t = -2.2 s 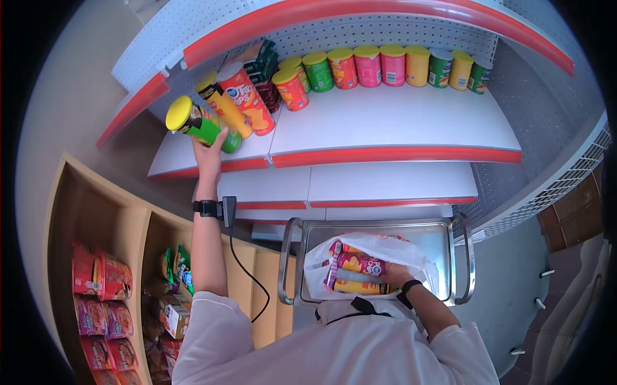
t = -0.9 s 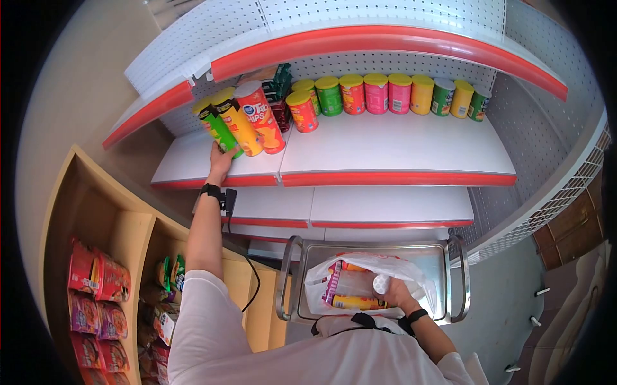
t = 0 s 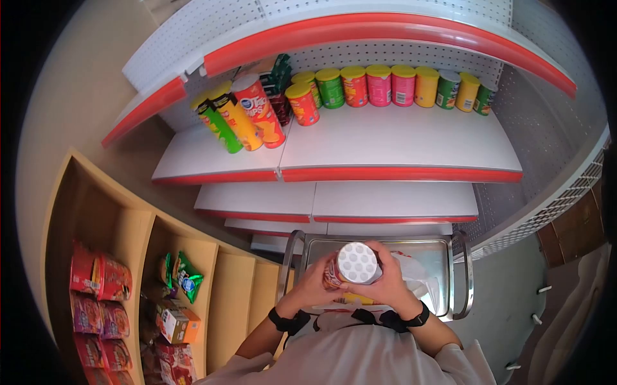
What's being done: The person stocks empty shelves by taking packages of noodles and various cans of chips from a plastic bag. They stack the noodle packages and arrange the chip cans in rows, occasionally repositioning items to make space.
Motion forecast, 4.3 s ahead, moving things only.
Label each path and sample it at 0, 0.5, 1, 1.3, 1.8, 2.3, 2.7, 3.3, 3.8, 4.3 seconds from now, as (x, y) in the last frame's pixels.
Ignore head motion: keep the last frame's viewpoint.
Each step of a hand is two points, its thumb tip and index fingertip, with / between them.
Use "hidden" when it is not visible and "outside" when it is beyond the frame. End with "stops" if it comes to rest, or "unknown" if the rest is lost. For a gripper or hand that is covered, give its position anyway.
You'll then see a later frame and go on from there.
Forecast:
tall purple chip can: (348, 267) (197, 148) (208, 141) stops
tall red chip can: hidden hidden hidden hidden hidden (368, 274) (253, 207) (228, 133) stops
left hand: (344, 291)/(335, 252) (213, 147)/(196, 141) (224, 148)/(209, 140) (225, 152)/(210, 142) (228, 183)/(212, 176) (362, 291)/(355, 264) (267, 228)/(251, 204) (240, 136)/(209, 132) (244, 142)/(214, 140) (256, 170)/(229, 165)
right hand: (345, 287)/(362, 244) (378, 302)/(380, 294) (386, 288)/(386, 276) (383, 281)/(380, 270) (382, 274)/(384, 262) (367, 283)/(371, 263) (387, 293)/(391, 272) (389, 290)/(398, 268) (387, 288)/(398, 268) (376, 287)/(381, 265)

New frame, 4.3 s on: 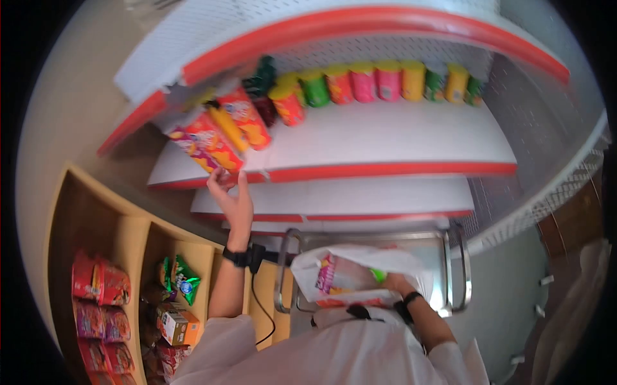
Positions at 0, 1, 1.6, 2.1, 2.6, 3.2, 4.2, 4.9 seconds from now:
tall green chip can with yellow lid: (379, 276) (322, 241) (233, 138) stops
tall yellow chip can: (339, 291) (339, 291) (339, 291) (356, 294) (354, 294) (342, 275) (170, 155) (171, 152)
left hand: (241, 173)/(215, 170) (293, 251)/(277, 214) (262, 152)/(230, 137) (252, 137)/(216, 133) (256, 151)/(221, 146) (355, 299)/(352, 269) (182, 157)/(172, 153) (196, 164)/(183, 147)
right hand: (372, 284)/(375, 261) (391, 254)/(373, 233) (371, 283)/(374, 272) (382, 299)/(381, 287) (377, 301)/(376, 293) (360, 281)/(363, 248) (381, 299)/(386, 293) (388, 293)/(391, 289)

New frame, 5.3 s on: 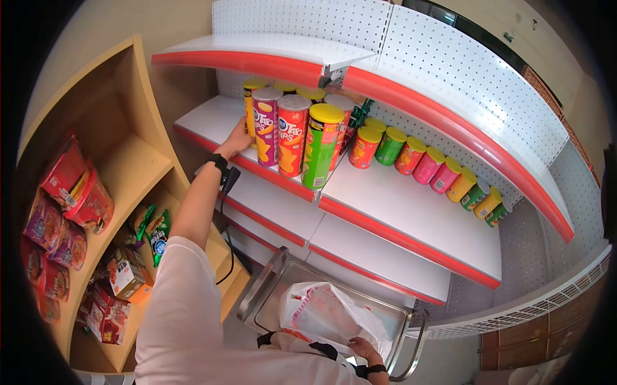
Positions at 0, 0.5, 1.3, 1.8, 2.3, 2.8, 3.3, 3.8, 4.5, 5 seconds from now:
tall yellow chip can: (253, 108) (256, 98) hidden hidden hidden (265, 82) stops
tall purple chip can: (300, 307) (300, 307) (300, 307) (310, 316) (326, 328) (287, 274) (226, 115) (243, 114) (244, 121) (244, 121)
white plastic bag with orange print: (335, 316) (333, 318) (335, 322) (327, 319) (337, 316) (349, 319) (329, 320) (329, 318) (334, 318) (340, 324)
left hand: (261, 137)/(254, 116) (264, 133)/(260, 116) (300, 295)/(302, 293) (294, 324)/(291, 318) (316, 330)/(324, 307) (299, 306)/(294, 283) (242, 139)/(228, 124) (252, 142)/(242, 126) (239, 155)/(228, 139) (291, 309)/(292, 297)
right hand: (347, 344)/(350, 342) (345, 345)/(347, 343) (343, 346)/(348, 340) (337, 351)/(341, 344) (335, 342)/(336, 325) (317, 332)/(322, 298) (347, 348)/(354, 339) (358, 345)/(362, 340) (389, 336)/(389, 333) (381, 346)/(388, 338)

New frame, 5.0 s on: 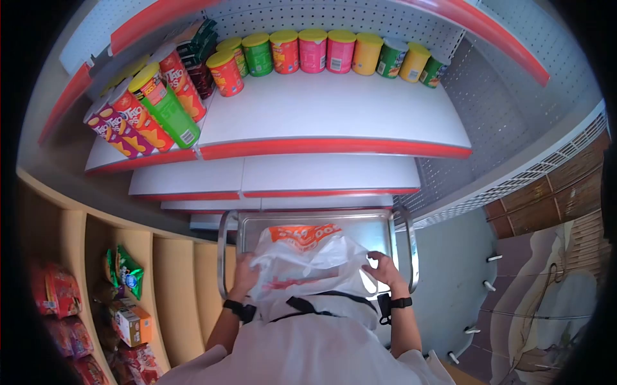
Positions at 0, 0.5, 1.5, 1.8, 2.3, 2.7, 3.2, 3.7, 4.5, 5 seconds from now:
white plastic bag with orange print: (308, 262) (300, 260) (291, 249) stops
short green chip can with clear lid: (434, 70) (435, 70) (270, 72) (253, 69) stops
short yellow chip can: (415, 63) (415, 63) (415, 63) (415, 63) (419, 64) (409, 72) (288, 67) (281, 66) stops
short green chip can with clear lid: (391, 58) (391, 58) (391, 58) (391, 58) (391, 58) (391, 58) (391, 58) (390, 64) (364, 77) (312, 65)
left hand: (257, 268)/(252, 255) (234, 253)/(219, 247) (227, 248)/(218, 241) (228, 249)/(215, 238) (227, 247)/(215, 237) (227, 246)/(216, 236) (226, 246)/(219, 234) (229, 246)/(221, 239) stops
right hand: (364, 267)/(369, 255) (436, 71)/(450, 57) (255, 77)/(269, 54) (244, 76)/(254, 64) (429, 60)/(439, 53) (402, 76)/(409, 73) (283, 82)/(288, 75) (384, 63)/(389, 61) (351, 87)/(357, 83) (304, 81)/(311, 75)

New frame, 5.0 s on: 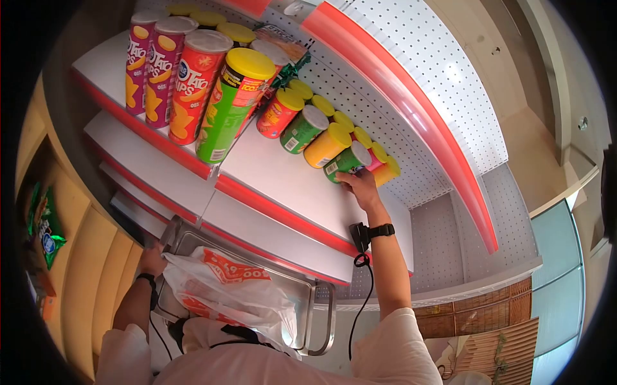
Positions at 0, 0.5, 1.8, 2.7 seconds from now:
white plastic bag with orange print: (231, 291) (232, 291) (231, 292) (252, 306)
short yellow chip can: (385, 172) (382, 173) (367, 176) (367, 176)
left hand: (164, 259)/(157, 249) (164, 259)/(158, 248) (165, 259)/(157, 245) (199, 297)/(202, 279)
right hand: (339, 175)/(344, 171) (376, 179)/(378, 173) (380, 263)/(380, 262) (295, 329)/(303, 321)

